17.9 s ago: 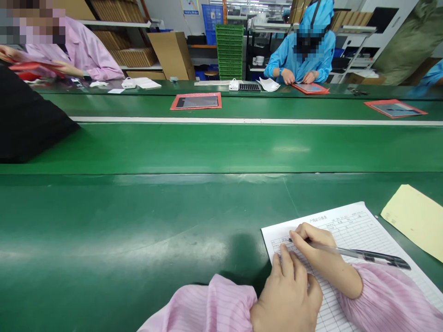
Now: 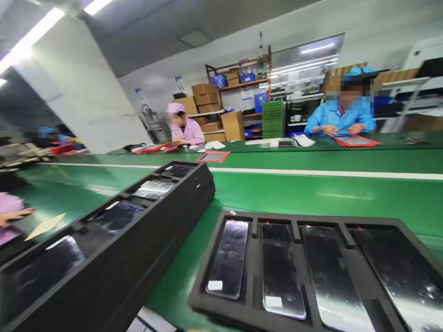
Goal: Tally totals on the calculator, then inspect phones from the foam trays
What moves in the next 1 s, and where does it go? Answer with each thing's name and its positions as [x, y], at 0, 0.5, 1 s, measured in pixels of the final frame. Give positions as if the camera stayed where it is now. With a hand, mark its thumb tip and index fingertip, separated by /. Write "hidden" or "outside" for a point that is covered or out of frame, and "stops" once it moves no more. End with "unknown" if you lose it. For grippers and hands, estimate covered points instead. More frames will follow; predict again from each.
phone with gold camera rings: [228, 258] [242, 257] [234, 259]
dark smartphone: [401, 279] [435, 302] [437, 290]
left hand: [175, 323]/[192, 301] [257, 249]/[250, 226] [231, 240]/[224, 222]

